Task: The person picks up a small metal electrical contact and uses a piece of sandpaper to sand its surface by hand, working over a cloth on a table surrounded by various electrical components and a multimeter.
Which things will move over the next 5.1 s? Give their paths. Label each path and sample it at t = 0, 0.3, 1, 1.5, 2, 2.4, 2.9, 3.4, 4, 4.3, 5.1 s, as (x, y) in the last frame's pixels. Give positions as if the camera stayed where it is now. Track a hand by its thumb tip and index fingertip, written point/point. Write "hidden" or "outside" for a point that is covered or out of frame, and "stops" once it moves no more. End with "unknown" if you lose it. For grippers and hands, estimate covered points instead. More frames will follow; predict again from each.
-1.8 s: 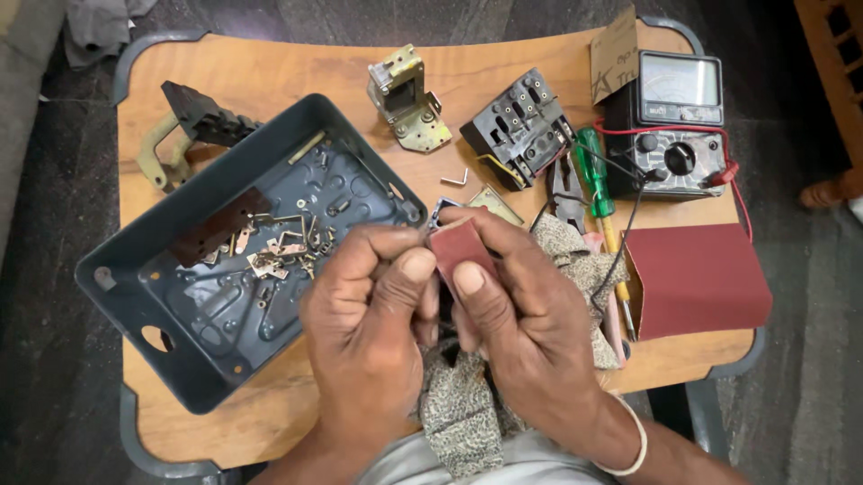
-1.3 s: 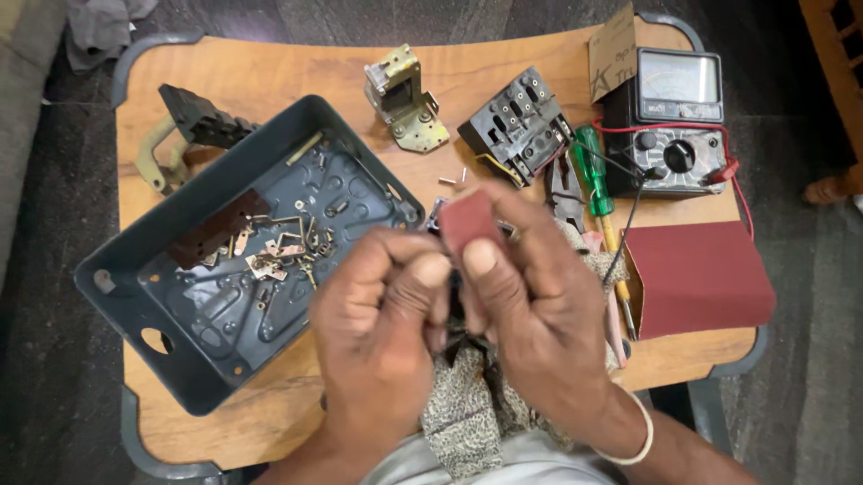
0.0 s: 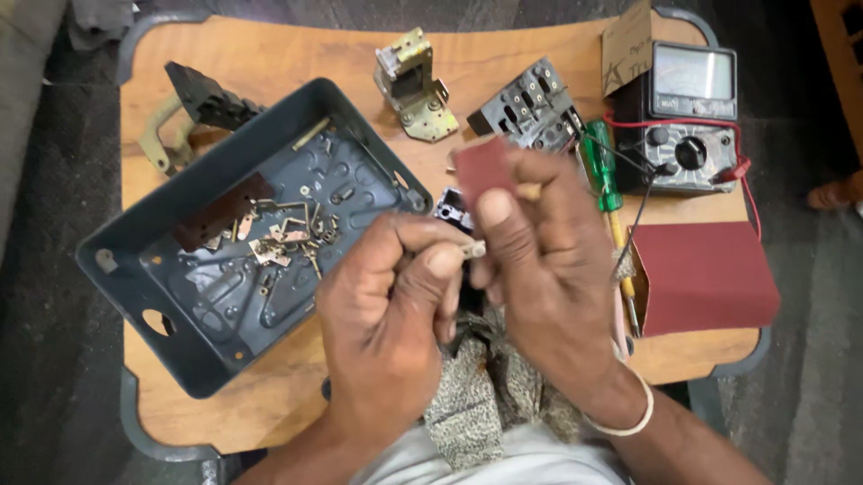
folded red sandpaper piece: (484, 172) (553, 175) (449, 220) (458, 204) (472, 182) (449, 215) (449, 209) (464, 199) (533, 162) (544, 198) (514, 246)
small metal electrical contact: (472, 249) (441, 241) hidden hidden (445, 238) (443, 237) (441, 236) (438, 236) (441, 229) (430, 228) (447, 237)
left hand: (448, 247)/(459, 254) (415, 233)/(434, 237) (416, 229)/(429, 247) (418, 232)/(431, 240) (427, 238)/(439, 246) (411, 215)/(420, 226) (412, 219)/(425, 237) (418, 229)/(434, 239) (417, 230)/(435, 239) (402, 227)/(422, 236) (419, 236)/(440, 234)
right hand: (479, 210)/(475, 181) (550, 206)/(536, 197) (460, 228)/(471, 205) (464, 220)/(475, 208) (473, 213)/(479, 206) (460, 223)/(468, 214) (459, 224)/(462, 216) (466, 220)/(469, 213) (531, 187)/(519, 193) (555, 203)/(528, 189) (548, 240)/(530, 219)

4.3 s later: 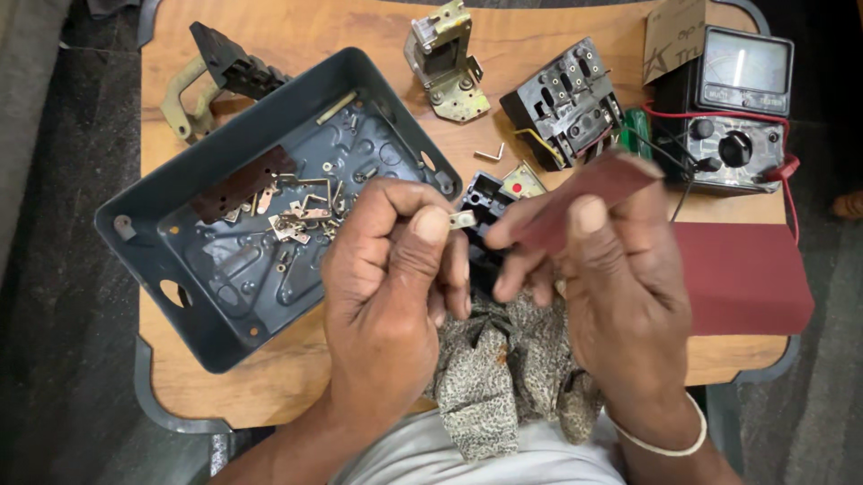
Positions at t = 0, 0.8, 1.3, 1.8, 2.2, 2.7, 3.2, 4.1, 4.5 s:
folded red sandpaper piece: (587, 195) (547, 244) (525, 223) (507, 233) (475, 227) (490, 205) (484, 211) (483, 212) (476, 217)
small metal electrical contact: (461, 220) (477, 230) (477, 230) (478, 236) (478, 241) (478, 248) hidden hidden hidden
left hand: (433, 217)/(452, 227) (449, 228)/(469, 227) (450, 232)/(465, 230) (458, 237)/(477, 239) (441, 236)/(463, 248) (469, 245)/(478, 281) (462, 243)/(474, 270) (467, 239)/(476, 263) (455, 230)/(460, 254)
right hand: (599, 201)/(568, 185) (585, 240)/(567, 217) (541, 242)/(559, 209) (484, 252)/(507, 198) (483, 244)/(486, 206) (498, 232)/(504, 183) (496, 237)/(501, 189) (492, 235)/(496, 179) (489, 237)/(494, 182)

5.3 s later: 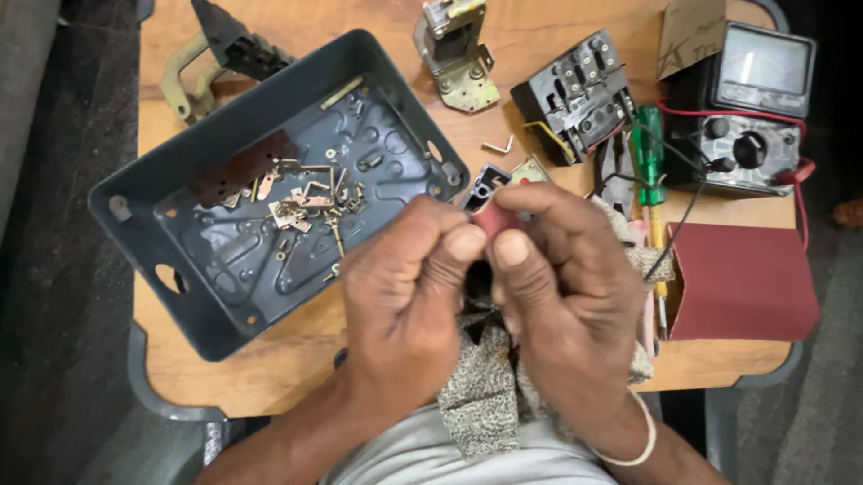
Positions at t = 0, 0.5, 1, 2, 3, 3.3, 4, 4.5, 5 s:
folded red sandpaper piece: (494, 220) (492, 218) (512, 202) (710, 176) (725, 182) (676, 204) (579, 242) (577, 235) (575, 235)
small metal electrical contact: hidden hidden (496, 244) (538, 189) (506, 157) (501, 151) stops
left hand: (475, 230)/(479, 256) (472, 227)/(472, 256) (497, 244)/(506, 277) (526, 214)/(520, 199) (526, 109)/(538, 98) (364, 134)/(363, 117) (345, 218)/(333, 209) (301, 197)/(326, 163) (328, 193)/(344, 180)
right hand: (514, 233)/(523, 184) (512, 228)/(518, 180) (531, 218)/(536, 169) (755, 193)/(761, 156) (777, 193)/(775, 141) (684, 215)/(712, 145) (568, 258)/(601, 193) (562, 254)/(603, 186) (559, 251)/(599, 188)

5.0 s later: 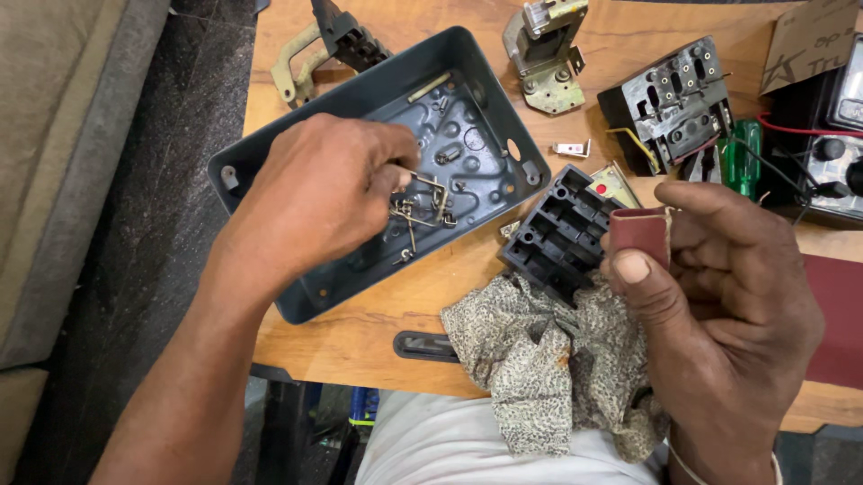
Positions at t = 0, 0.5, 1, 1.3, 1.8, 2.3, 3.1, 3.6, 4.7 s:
folded red sandpaper piece: (641, 237) (633, 238) (634, 246) (647, 212) (618, 228) (592, 229) (575, 249) (552, 257) (556, 268)
small metal electrical contact: hidden hidden (503, 231) (587, 260) (574, 266) (571, 274) (554, 280) hidden hidden
left hand: (394, 174)/(409, 163) (367, 185)/(370, 179) (470, 227)/(483, 224) (561, 281)/(560, 257) (565, 277)/(570, 255) (551, 272)/(557, 280) (537, 269)/(547, 281) (522, 251)/(543, 255) (532, 255)/(543, 253)
right hand: (621, 252)/(673, 190) (615, 252)/(669, 185) (632, 261)/(649, 184) (666, 266)/(642, 229) (589, 285)/(603, 245) (564, 285)/(593, 236) (599, 253)/(605, 204) (571, 254)/(584, 203) (580, 245)/(572, 201)

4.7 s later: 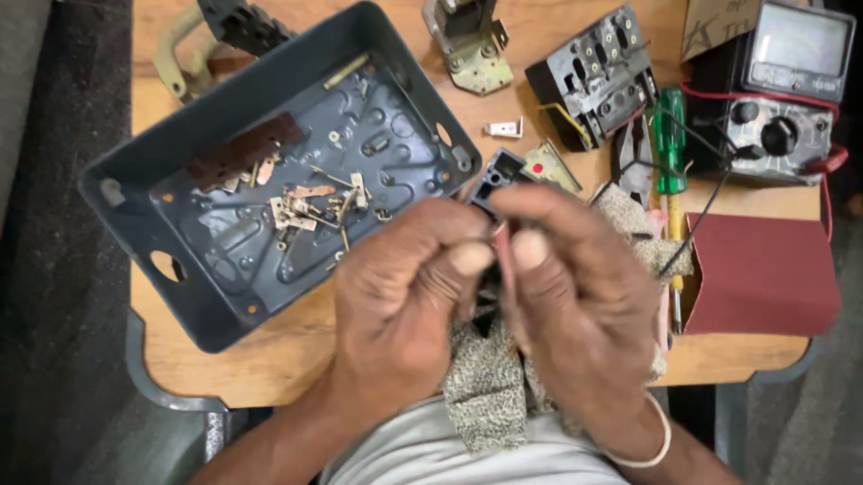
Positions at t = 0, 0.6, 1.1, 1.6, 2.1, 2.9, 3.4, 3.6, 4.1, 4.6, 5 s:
folded red sandpaper piece: (506, 263) (512, 235) (520, 233) (515, 229) (514, 234) (515, 233) (518, 229) (498, 252) (489, 254) (485, 257) (511, 237)
left hand: (480, 252)/(491, 248) (488, 250)/(497, 265) (490, 252)/(499, 267) (493, 244)/(502, 260) (499, 265)/(504, 271) (493, 263)/(502, 273) (493, 266)/(503, 276) (468, 244)/(484, 248) (468, 232)/(479, 233) (460, 224)/(472, 233) (494, 263)/(502, 273)
right hand: (528, 237)/(515, 190) (521, 234)/(509, 187) (533, 239)/(517, 184) (532, 230)/(521, 174) (530, 231)/(510, 181) (528, 232)/(511, 181) (535, 236)/(517, 187) (526, 236)/(510, 184) (518, 235)/(500, 187) (514, 234)/(496, 189) (529, 235)/(508, 185)

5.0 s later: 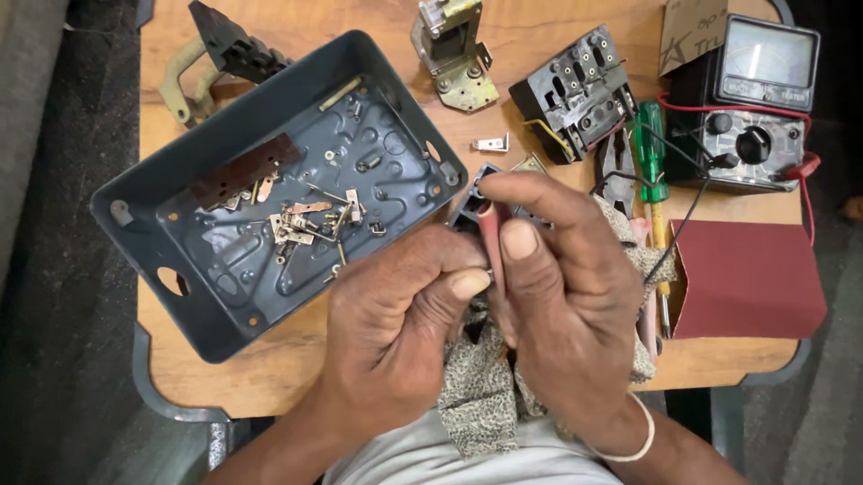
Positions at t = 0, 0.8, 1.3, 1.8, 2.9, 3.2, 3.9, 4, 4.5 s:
folded red sandpaper piece: (492, 244) (491, 244) (479, 250) (470, 261) (468, 257) (467, 255) (471, 256) (470, 251) (463, 257)
left hand: (476, 269)/(485, 279) (477, 271)/(483, 281) (466, 264)/(474, 277) (443, 248)/(455, 248) (443, 257)/(460, 253) (449, 259)/(458, 264) (449, 252)/(461, 258) (448, 251)/(460, 257) (442, 239)/(451, 242)
right hand: (508, 242)/(489, 196) (508, 240)/(485, 195) (501, 241)/(483, 204) (498, 242)/(477, 201) (503, 239)/(482, 194) (493, 243)/(473, 201) (492, 237)/(475, 193) (495, 235)/(475, 194) (491, 240)/(471, 199)

